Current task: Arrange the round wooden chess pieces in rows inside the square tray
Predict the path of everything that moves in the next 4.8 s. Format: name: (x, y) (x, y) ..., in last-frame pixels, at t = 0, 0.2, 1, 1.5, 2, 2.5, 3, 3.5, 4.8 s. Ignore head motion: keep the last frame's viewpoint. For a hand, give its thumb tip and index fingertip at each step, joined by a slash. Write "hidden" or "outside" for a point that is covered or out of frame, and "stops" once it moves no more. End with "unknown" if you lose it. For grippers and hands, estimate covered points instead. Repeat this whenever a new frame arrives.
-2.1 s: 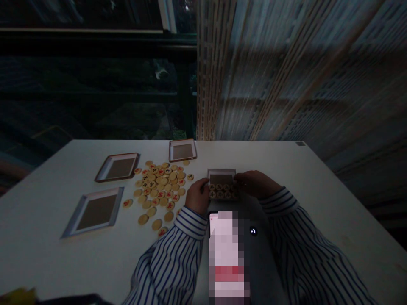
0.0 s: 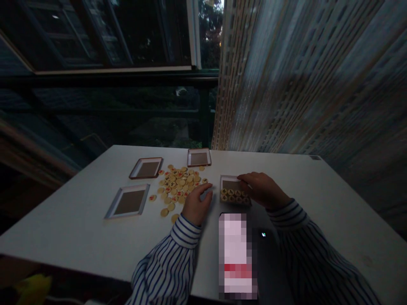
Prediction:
left hand: (211, 192)/(213, 185) (206, 192)/(207, 185) (172, 188)/(171, 183) (162, 183)/(162, 178) (162, 180)/(163, 176) (161, 186)/(164, 181) (160, 188)/(165, 184) (159, 188)/(165, 183) (156, 188)/(161, 181)
right hand: (242, 182)/(238, 179) (241, 182)/(236, 179) (225, 187)/(225, 187) (217, 189)/(215, 189) (211, 190)/(209, 189) (201, 190)/(200, 190) (179, 187)/(181, 186) (166, 183)/(170, 182) (163, 185)/(169, 181)

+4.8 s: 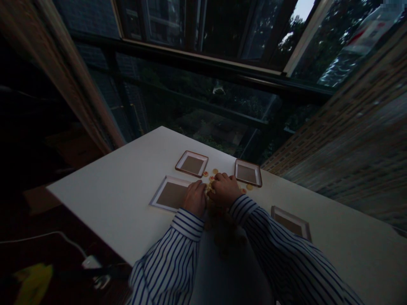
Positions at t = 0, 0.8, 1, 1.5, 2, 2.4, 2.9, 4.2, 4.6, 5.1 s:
round wooden chess piece with black character: (209, 188) (211, 189) (211, 190) (213, 191) (215, 191) (221, 193) (238, 202) (296, 224) (306, 221) (314, 220)
left hand: (201, 191)/(206, 185) (203, 185)/(204, 179) (204, 184)/(205, 179) (213, 187)/(211, 185) (213, 188)/(211, 185) (217, 191)/(216, 187) (231, 198)/(230, 194) (295, 218)/(286, 210) (304, 213)/(295, 207) (321, 213)/(310, 206)
right hand: (210, 192)/(214, 188) (210, 191)/(213, 186) (210, 192)/(211, 187) (213, 194)/(212, 187) (216, 196)/(216, 188) (222, 198)/(222, 190) (240, 207)/(237, 196) (299, 233)/(297, 220) (308, 230)/(309, 219) (317, 229)/(316, 217)

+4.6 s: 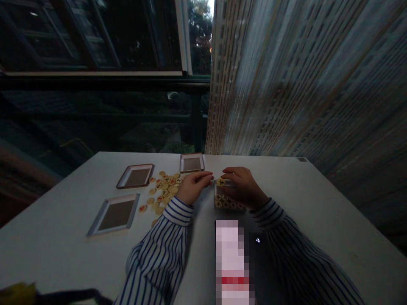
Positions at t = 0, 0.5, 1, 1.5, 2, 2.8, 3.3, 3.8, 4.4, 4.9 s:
round wooden chess piece with black character: (221, 181) (226, 178) (227, 174) (226, 174) (226, 172) (226, 176) stops
left hand: (213, 176)/(213, 175) (223, 170)/(223, 169) (226, 173)/(227, 173) (224, 174)/(223, 172) (224, 173)/(224, 170) (226, 174)/(226, 175) (225, 175)/(225, 174) (226, 175)/(226, 173) (227, 177)/(226, 176) (227, 178)/(227, 177)
right hand: (223, 187)/(222, 179) (228, 183)/(227, 175) (229, 180)/(226, 172) (229, 181)/(227, 172) (231, 178)/(226, 170) (231, 179)/(225, 175) (232, 178)/(228, 173) (230, 181)/(224, 173) (229, 183)/(225, 176) (229, 184)/(226, 179)

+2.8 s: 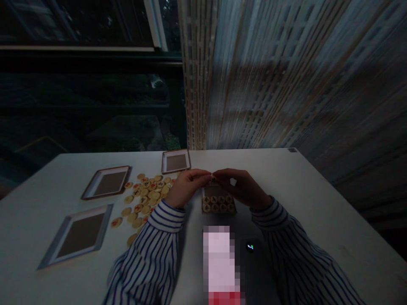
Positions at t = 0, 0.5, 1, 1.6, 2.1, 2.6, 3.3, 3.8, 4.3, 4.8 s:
round wooden chess piece with black character: (213, 179) (213, 178) (214, 178) (214, 179) (215, 179) (218, 179) (226, 184) (227, 189) hidden hidden
left hand: (212, 177)/(213, 176) (211, 177)/(211, 175) (212, 177)/(213, 174) (214, 179)/(213, 177) (215, 180)/(214, 178) (210, 179)/(210, 177) (202, 184)/(203, 180) (205, 188)/(206, 183) stops
right hand: (219, 182)/(211, 177) (220, 181)/(214, 175) (217, 184)/(210, 175) (216, 185)/(211, 177) (216, 186)/(213, 180) (220, 184)/(216, 177) (225, 185)/(224, 182) (230, 191)/(227, 188) stops

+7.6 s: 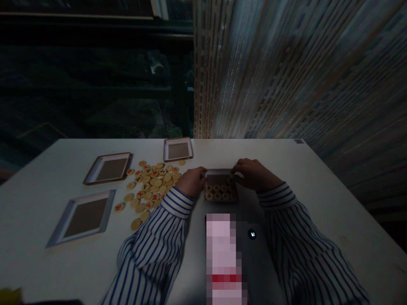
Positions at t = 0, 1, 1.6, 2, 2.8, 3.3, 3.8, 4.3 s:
left hand: (206, 178)/(208, 172) (201, 167)/(202, 169) (208, 164)/(198, 173) (189, 169)/(181, 184) (129, 180)/(131, 185) (128, 179)/(131, 180) (136, 177)/(138, 175) (134, 179)/(137, 173)
right hand: (235, 177)/(233, 174) (241, 171)/(239, 172) (238, 174)/(237, 176) (233, 171)/(232, 171) (219, 180)/(215, 171) (215, 170)/(209, 163) (210, 164)/(204, 159) (185, 165)/(182, 161)

